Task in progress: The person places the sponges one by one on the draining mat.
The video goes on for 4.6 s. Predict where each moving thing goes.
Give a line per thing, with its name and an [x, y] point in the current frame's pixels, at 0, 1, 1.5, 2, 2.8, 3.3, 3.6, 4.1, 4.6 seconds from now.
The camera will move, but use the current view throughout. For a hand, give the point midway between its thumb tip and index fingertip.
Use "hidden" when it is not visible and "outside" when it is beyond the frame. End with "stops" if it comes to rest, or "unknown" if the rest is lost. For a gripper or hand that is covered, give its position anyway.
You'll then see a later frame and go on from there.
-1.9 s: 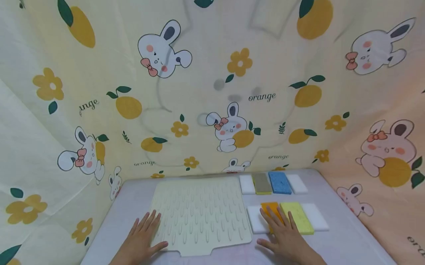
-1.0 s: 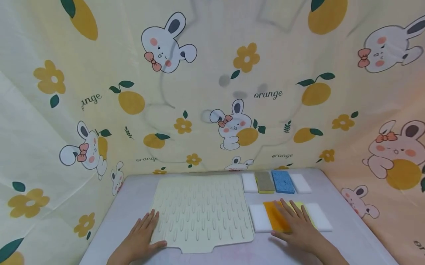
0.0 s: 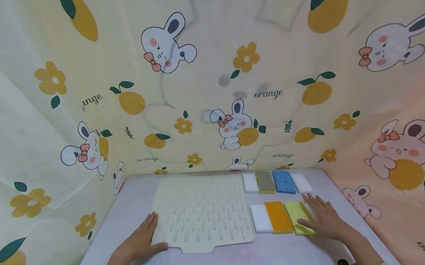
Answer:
white sponge: [319, 217] [319, 217] [319, 217] [319, 214] [307, 202] [293, 196] [282, 193] [265, 191] [251, 189]
right hand: [303, 208] [317, 215] [320, 216] [322, 215] [310, 204] [296, 199] [285, 196] [267, 192] [253, 190]

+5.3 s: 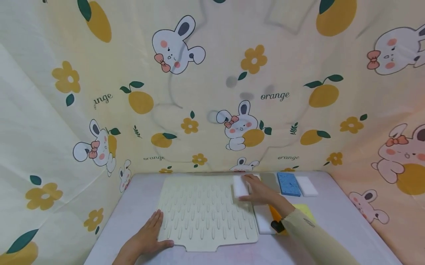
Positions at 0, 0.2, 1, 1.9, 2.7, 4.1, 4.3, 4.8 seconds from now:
right hand: [244, 187] [242, 186] [237, 185] [238, 186] [251, 191] [293, 210] [298, 214] [304, 218]

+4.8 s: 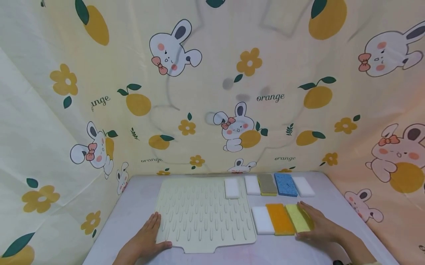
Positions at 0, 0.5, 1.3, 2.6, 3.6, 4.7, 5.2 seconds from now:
yellow sponge: [299, 219] [299, 219] [301, 220] [292, 208] [266, 208] [235, 200] [224, 195]
right hand: [300, 218] [302, 219] [302, 219] [293, 209] [268, 207] [239, 200] [228, 194]

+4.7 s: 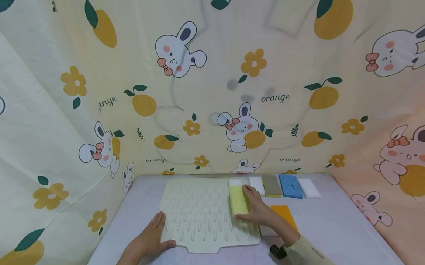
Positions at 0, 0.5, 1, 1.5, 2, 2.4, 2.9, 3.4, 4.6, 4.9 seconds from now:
yellow sponge: [239, 201] [228, 196] [220, 191] stops
right hand: [243, 200] [232, 195] [223, 190] [220, 188] [219, 188] [219, 189] [222, 188] [238, 186] [293, 189] [304, 189]

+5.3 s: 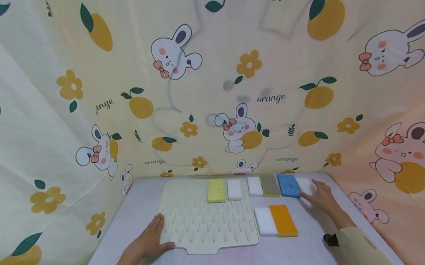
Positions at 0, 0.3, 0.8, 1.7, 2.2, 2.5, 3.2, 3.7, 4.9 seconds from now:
white sponge: [306, 186] [306, 186] [306, 186] [305, 185] [305, 182] [303, 180] [282, 178] [270, 179] [238, 182]
right hand: [311, 187] [311, 187] [310, 185] [311, 188] [312, 186] [309, 183] [287, 179] [275, 181] [243, 184]

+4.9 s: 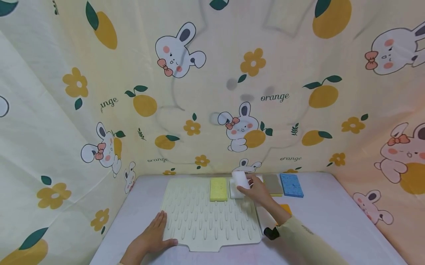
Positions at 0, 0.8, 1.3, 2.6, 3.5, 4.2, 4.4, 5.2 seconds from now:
white sponge: [241, 181] [222, 183] [213, 182] [203, 182] [203, 186] stops
right hand: [245, 183] [227, 185] [219, 184] [208, 182] [206, 186] [205, 188] [206, 187] [213, 183]

